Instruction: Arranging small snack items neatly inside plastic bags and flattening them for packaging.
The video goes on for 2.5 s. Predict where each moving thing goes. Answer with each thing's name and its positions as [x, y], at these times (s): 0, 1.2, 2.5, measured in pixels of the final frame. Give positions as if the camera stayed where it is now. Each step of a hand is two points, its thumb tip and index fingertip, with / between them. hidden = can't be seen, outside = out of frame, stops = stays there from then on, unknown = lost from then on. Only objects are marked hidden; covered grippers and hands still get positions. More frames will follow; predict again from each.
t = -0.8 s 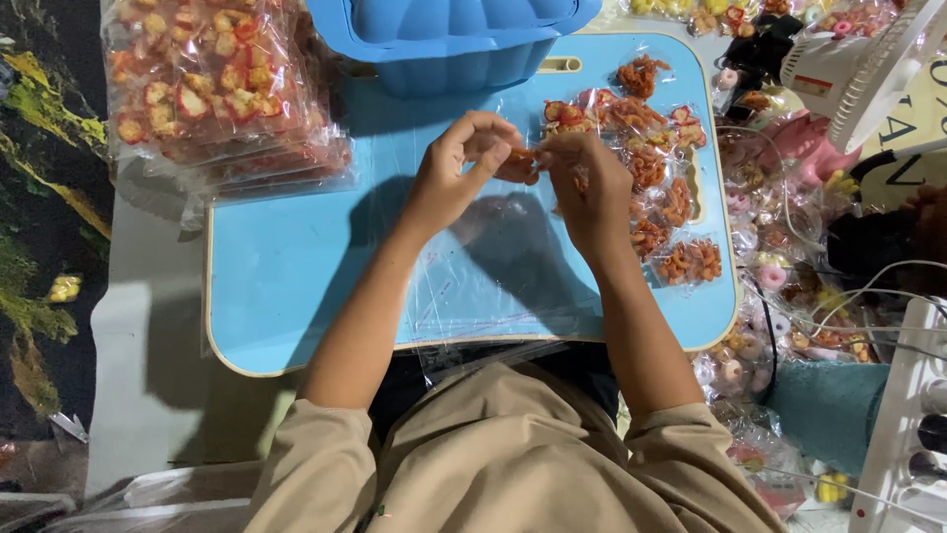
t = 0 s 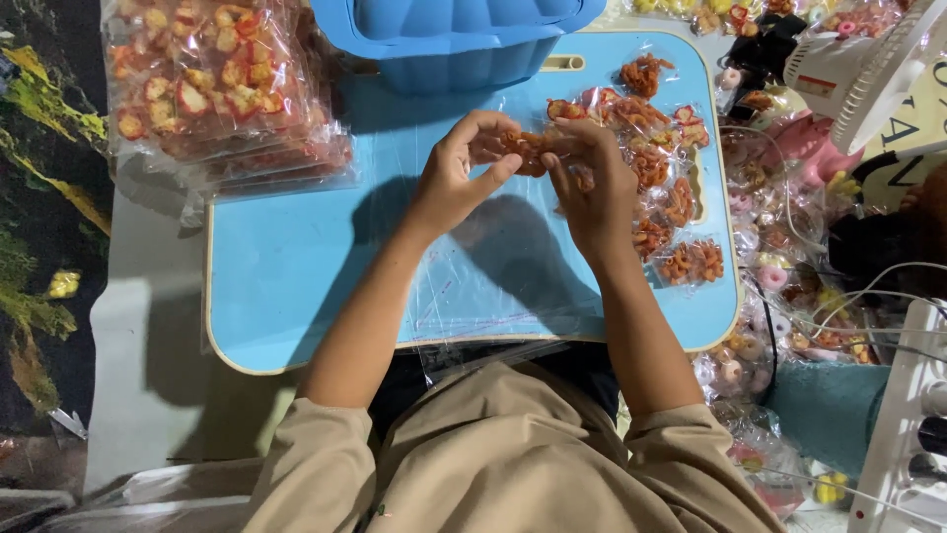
right hand: [547, 151]/[561, 119] [542, 159]/[553, 119] [527, 167]/[550, 116]

